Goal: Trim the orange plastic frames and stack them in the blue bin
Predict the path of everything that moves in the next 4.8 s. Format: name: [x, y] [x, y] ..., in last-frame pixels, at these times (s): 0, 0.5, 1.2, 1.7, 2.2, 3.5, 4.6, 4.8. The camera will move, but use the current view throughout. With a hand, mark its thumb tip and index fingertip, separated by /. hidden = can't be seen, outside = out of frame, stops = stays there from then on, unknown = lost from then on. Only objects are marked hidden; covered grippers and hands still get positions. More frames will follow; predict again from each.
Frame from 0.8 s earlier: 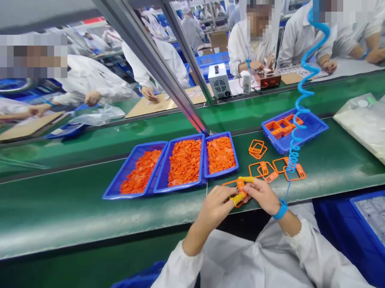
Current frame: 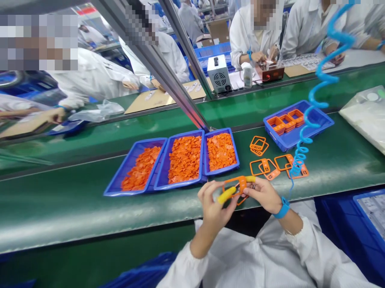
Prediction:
orange plastic frame: [235, 186] [234, 188] [247, 180] [317, 160] [316, 162] stops
orange plastic frame: [239, 198] [236, 198] [238, 191] [239, 188] [240, 191] [297, 193] [239, 192] [240, 192]
orange plastic frame: [260, 166] [260, 166] [260, 166] [260, 166] [260, 166] [267, 172] [242, 192] [243, 190]
orange plastic frame: [270, 170] [270, 170] [270, 170] [270, 170] [270, 170] [272, 169] [241, 195] [241, 192]
left hand: [235, 194]/[232, 190] [241, 190]/[238, 184] [240, 197]/[229, 177] [242, 193]/[242, 180] [245, 194]/[238, 177] [269, 178]/[277, 170] [244, 204]/[247, 186] [209, 194]/[208, 177]
right hand: [242, 191]/[239, 184] [241, 190]/[239, 186] [250, 182]/[250, 167] [317, 162]/[324, 156] [315, 164]/[316, 158] [299, 203]/[295, 180] [242, 194]/[240, 182] [243, 191]/[243, 183]

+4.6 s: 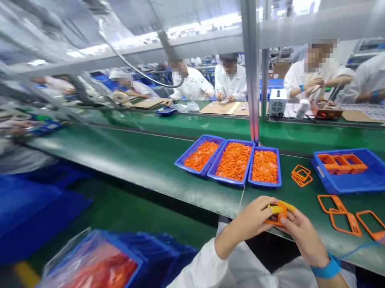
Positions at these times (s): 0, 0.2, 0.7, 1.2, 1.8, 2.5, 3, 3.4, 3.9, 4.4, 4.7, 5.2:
orange plastic frame: [276, 214] [276, 213] [277, 216] [278, 209] [286, 205] [287, 205] [287, 207] [285, 206] [283, 208] [287, 205] [291, 203] [296, 203]
orange plastic frame: [276, 215] [276, 213] [277, 216] [278, 209] [285, 205] [282, 205] [283, 206] [281, 207] [278, 211] [278, 210] [279, 209] [283, 202]
orange plastic frame: [276, 217] [276, 214] [277, 217] [277, 210] [285, 205] [286, 206] [285, 208] [284, 207] [281, 209] [285, 207] [287, 206] [292, 205]
left hand: [278, 228]/[286, 211] [251, 201]/[255, 185] [210, 152]/[210, 152] [207, 151]/[208, 150] [253, 197]/[251, 193] [284, 217]/[281, 215] [283, 217]/[282, 214] [284, 216]/[283, 212] [205, 158]/[207, 156] [220, 147]/[215, 149] [221, 148]/[218, 153] [286, 214]/[286, 213]
right hand: [282, 217]/[277, 204] [282, 214]/[278, 206] [284, 217]/[279, 207] [286, 213]/[282, 202] [293, 211]/[292, 203] [292, 221]/[294, 211] [292, 221]/[292, 217] [289, 220]/[290, 214] [290, 213]/[286, 207] [294, 210]/[288, 210] [298, 209]/[292, 210] [304, 212]/[298, 204]

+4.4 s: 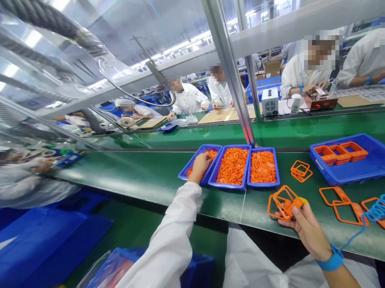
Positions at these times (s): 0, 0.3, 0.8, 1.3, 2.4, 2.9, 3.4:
orange plastic frame: [288, 202] [291, 200] [295, 199] [296, 202] [297, 200] [296, 199] [294, 196]
orange plastic frame: [280, 208] [280, 207] [283, 200] [284, 200] [286, 198] [283, 197] [279, 197]
orange plastic frame: [286, 204] [288, 202] [293, 201] [293, 203] [294, 202] [293, 202] [289, 198]
left hand: [218, 154]/[214, 156] [217, 155]/[216, 160] [286, 211]/[287, 210] [287, 208]/[287, 207] [287, 209]/[291, 210] [284, 209]/[289, 207] [282, 208]/[275, 196]
right hand: [295, 206]/[290, 207] [298, 205]/[294, 206] [303, 207]/[298, 200] [303, 211]/[298, 203] [304, 207]/[302, 204] [301, 204]/[300, 202] [299, 200]/[294, 196]

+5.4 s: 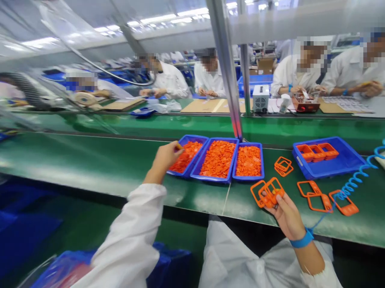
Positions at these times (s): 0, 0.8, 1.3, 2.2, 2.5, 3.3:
left hand: [189, 143]/[182, 151] [261, 198]/[262, 197] [260, 200]/[263, 199] [261, 201]/[261, 200] [260, 199]/[259, 196] [260, 208]/[260, 206]

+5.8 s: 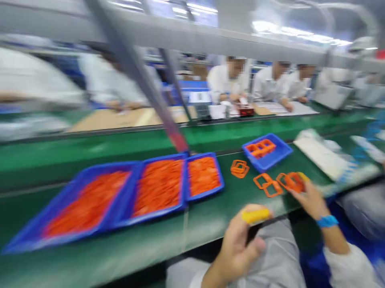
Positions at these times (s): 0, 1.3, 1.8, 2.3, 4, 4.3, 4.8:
orange plastic frame: [262, 181] hidden hidden [252, 202] [224, 211] [225, 210] [225, 205]
orange plastic frame: [273, 189] hidden hidden [253, 203] [224, 214] [224, 213] [227, 211]

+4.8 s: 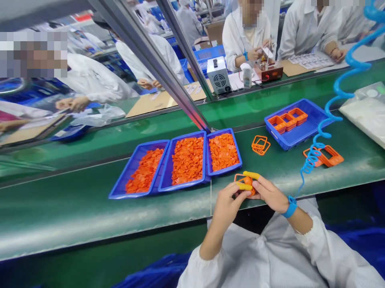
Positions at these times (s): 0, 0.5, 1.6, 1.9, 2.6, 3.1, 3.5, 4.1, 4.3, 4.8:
orange plastic frame: [244, 182] [244, 183] [243, 189] [244, 190] [239, 189] [238, 190] [238, 192] [237, 194] [239, 194] [240, 191]
orange plastic frame: [247, 188] [246, 188] [244, 193] [245, 194] [242, 196] [241, 196] [241, 198] [241, 208] [243, 209] [243, 204]
left hand: [249, 190]/[252, 191] [248, 188]/[246, 188] [247, 188]/[240, 173] [251, 192]/[248, 182] [244, 188]/[242, 181] [238, 190]/[241, 187] [237, 190]/[241, 187] [236, 189]/[245, 188] [235, 193]/[239, 182] [154, 160]/[154, 160]
right hand: [252, 182]/[242, 175] [248, 193]/[241, 176] [248, 192]/[241, 180] [249, 195]/[241, 182] [249, 192]/[243, 178] [247, 190]/[246, 187] [247, 190]/[247, 189] [246, 201]/[244, 197] [247, 200]/[245, 199] [249, 196]/[247, 195]

